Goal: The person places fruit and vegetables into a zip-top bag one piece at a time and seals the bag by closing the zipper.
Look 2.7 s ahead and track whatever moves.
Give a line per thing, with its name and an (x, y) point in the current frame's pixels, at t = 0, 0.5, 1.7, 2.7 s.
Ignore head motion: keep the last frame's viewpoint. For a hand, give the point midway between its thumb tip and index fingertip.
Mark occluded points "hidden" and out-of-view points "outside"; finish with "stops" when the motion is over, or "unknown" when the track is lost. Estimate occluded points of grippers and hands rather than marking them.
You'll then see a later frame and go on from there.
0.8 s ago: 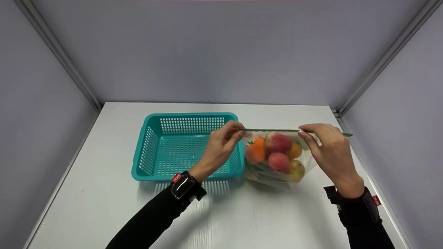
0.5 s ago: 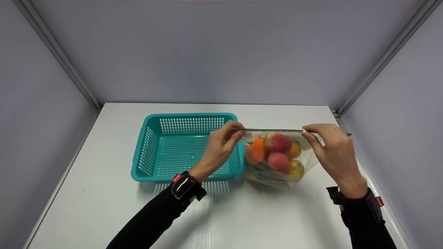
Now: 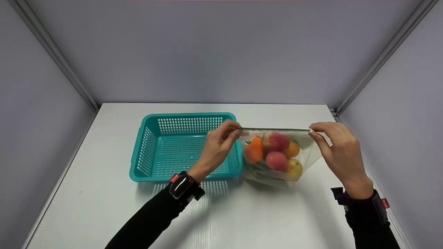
small white zipper slider: (311, 129) (320, 130) (341, 134) (341, 128)
right hand: (309, 131) (319, 132) (342, 136) (297, 156)

